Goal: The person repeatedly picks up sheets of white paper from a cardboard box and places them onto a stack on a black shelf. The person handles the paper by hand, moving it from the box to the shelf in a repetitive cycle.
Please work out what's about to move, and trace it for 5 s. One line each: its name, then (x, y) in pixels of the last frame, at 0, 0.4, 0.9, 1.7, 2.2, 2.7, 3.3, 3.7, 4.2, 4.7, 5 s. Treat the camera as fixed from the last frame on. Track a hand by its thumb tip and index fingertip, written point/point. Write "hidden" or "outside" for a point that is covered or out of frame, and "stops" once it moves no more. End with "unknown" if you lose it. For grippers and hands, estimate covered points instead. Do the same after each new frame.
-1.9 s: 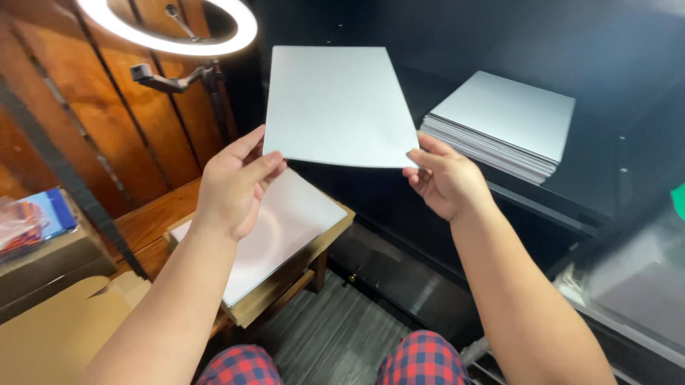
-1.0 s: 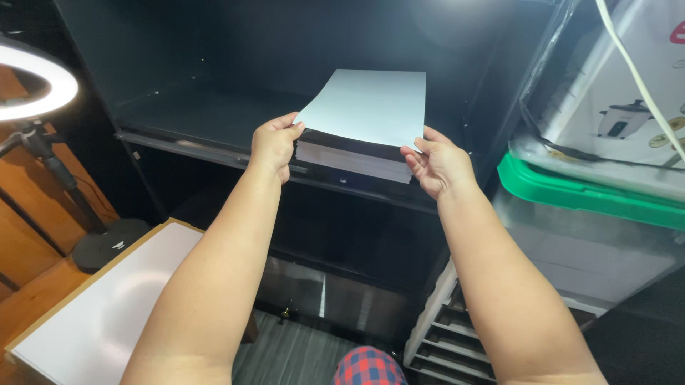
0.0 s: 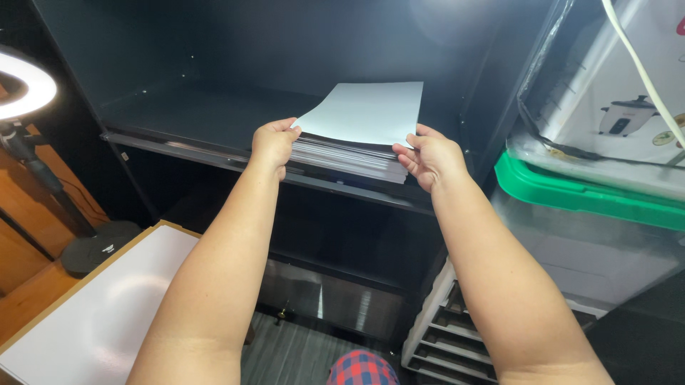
white paper sheet: (368, 111) (366, 116) (366, 117) (366, 116) (344, 121) stops
left hand: (299, 129)/(295, 120) (301, 134)/(295, 128) (299, 144)/(293, 132) (307, 185)/(300, 136) (302, 207)/(287, 157) (137, 329)/(124, 311) (95, 384)/(85, 370) (97, 383)/(83, 371) outside/(83, 371) (101, 381)/(87, 367) (102, 378)/(89, 365)
right hand: (410, 136)/(416, 128) (406, 142)/(416, 140) (417, 153)/(410, 142) (403, 181)/(398, 160) (390, 184)/(398, 155) (262, 244)/(260, 236) (139, 369)/(140, 343) (140, 370)/(138, 342) (146, 367)/(143, 340) (239, 265)/(253, 250) (241, 265)/(248, 255)

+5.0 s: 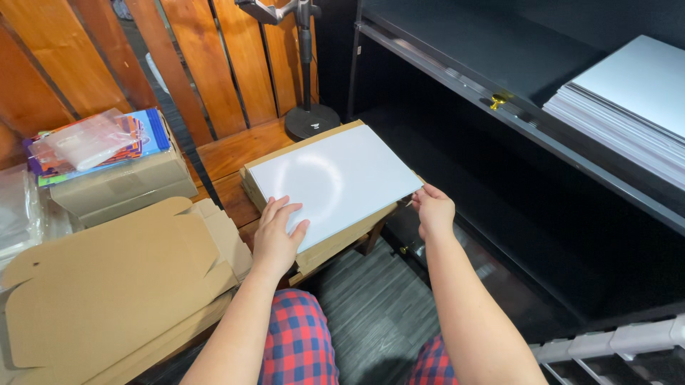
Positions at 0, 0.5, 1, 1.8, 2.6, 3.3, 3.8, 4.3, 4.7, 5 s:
left hand: (307, 222)/(301, 208) (307, 222)/(300, 208) (307, 222)/(296, 208) (279, 201)/(262, 198) (255, 166)/(253, 168) (253, 212)/(252, 214) (281, 236)/(281, 241) (280, 221)/(276, 213) (287, 221)/(281, 212) (289, 220)/(281, 207)
right hand: (419, 191)/(425, 186) (415, 187)/(429, 175) (342, 224)/(347, 217) (309, 233)/(319, 230) (319, 239)/(326, 231) (358, 243)/(357, 235) (389, 224)/(395, 215) (397, 221)/(397, 212) (391, 223)/(397, 213) (391, 223)/(394, 210)

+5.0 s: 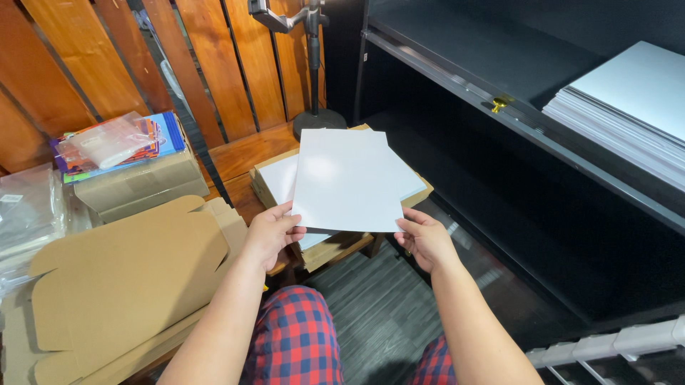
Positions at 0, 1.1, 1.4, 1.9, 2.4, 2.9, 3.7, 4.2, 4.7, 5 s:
white paper sheet: (346, 176) (352, 136) (404, 89) (586, 58) (658, 81) (662, 86) (659, 89) (662, 89) stops
left hand: (298, 217)/(291, 205) (303, 181)/(297, 156) (350, 119)/(348, 95) (519, 57)/(512, 49) (591, 65)/(586, 57) (596, 68)/(593, 62) (588, 79)/(580, 76) (584, 85)/(575, 79) (587, 113)/(604, 95) (580, 136)/(610, 90)
right hand: (396, 220)/(400, 209) (411, 187)/(418, 166) (480, 146)/(490, 120) (684, 125)/outside outside outside outside outside outside outside

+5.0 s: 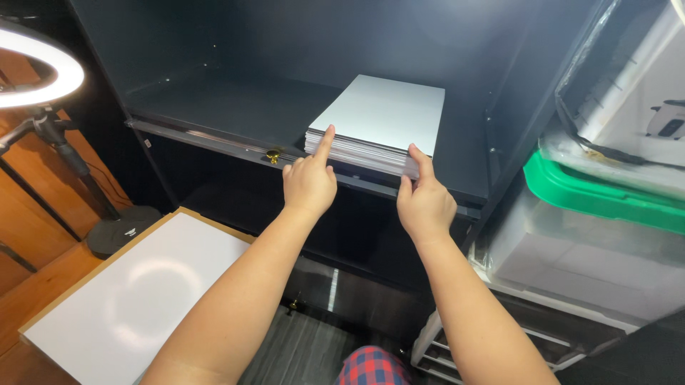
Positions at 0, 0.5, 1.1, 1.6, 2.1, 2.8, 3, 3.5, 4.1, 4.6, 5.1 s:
left hand: (329, 169)/(330, 128) (331, 176)/(331, 131) (206, 302)/(207, 284) (130, 351)/(130, 331) (138, 351)/(129, 333) (156, 369)/(126, 338) (156, 369)/(126, 339) (149, 366)/(120, 345) (131, 383)/(120, 350) outside/(113, 381) outside/(118, 375)
right hand: (406, 180)/(411, 150) (395, 190)/(414, 150) (352, 221)/(358, 187) (212, 327)/(200, 312) (151, 349)/(150, 314) (163, 350)/(164, 306) (161, 352)/(164, 307) (161, 347)/(164, 307) (161, 345)/(164, 308) (161, 352)/(167, 321) (129, 368)/(134, 379)

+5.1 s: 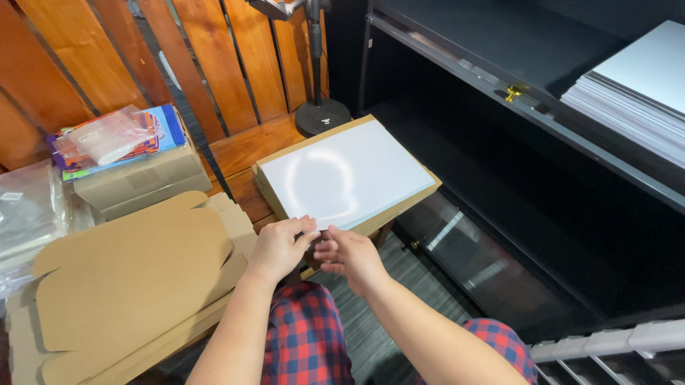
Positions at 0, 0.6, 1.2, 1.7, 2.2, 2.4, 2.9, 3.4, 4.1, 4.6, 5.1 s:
white paper sheet: (347, 173) (345, 174) (346, 173) (349, 175) (351, 180) (351, 174) (364, 170) (365, 169) (363, 168) (363, 164) (394, 89)
left hand: (313, 234)/(317, 227) (317, 237)/(309, 227) (285, 185)/(268, 180) (275, 174)/(266, 163) (281, 199)/(269, 190) (289, 206)/(280, 202) (319, 218)/(319, 219) (325, 218)/(313, 205) (327, 219)/(314, 205) (323, 208)/(308, 186) (351, 153)/(329, 107)
right hand: (330, 226)/(324, 236) (324, 227)/(328, 237) (326, 225)/(328, 233) (339, 230)/(335, 240) (373, 231)/(371, 240) (394, 218)/(392, 225) (424, 198)/(422, 204) (420, 204)/(424, 201) (417, 205)/(422, 198) (418, 200)/(424, 185) (470, 153)/(477, 131)

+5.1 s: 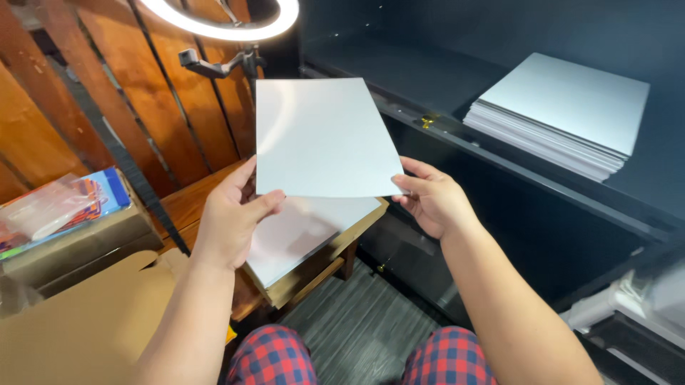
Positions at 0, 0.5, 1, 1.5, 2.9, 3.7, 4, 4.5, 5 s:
white paper sheet: (320, 133) (456, 71) (574, 73) (590, 82) (580, 91) stops
left hand: (284, 194)/(261, 155) (387, 109)/(379, 87) (495, 81)/(486, 67) (509, 79)/(506, 67) (492, 98)/(485, 91) (495, 100)/(490, 90) (496, 100)/(490, 91) (494, 102)/(488, 95) (492, 103)/(486, 97)
right hand: (392, 179)/(397, 159) (524, 132)/(532, 116) (625, 127)/(637, 117) (639, 125)/(651, 120) (627, 133)/(637, 136) (616, 146)/(638, 137) stops

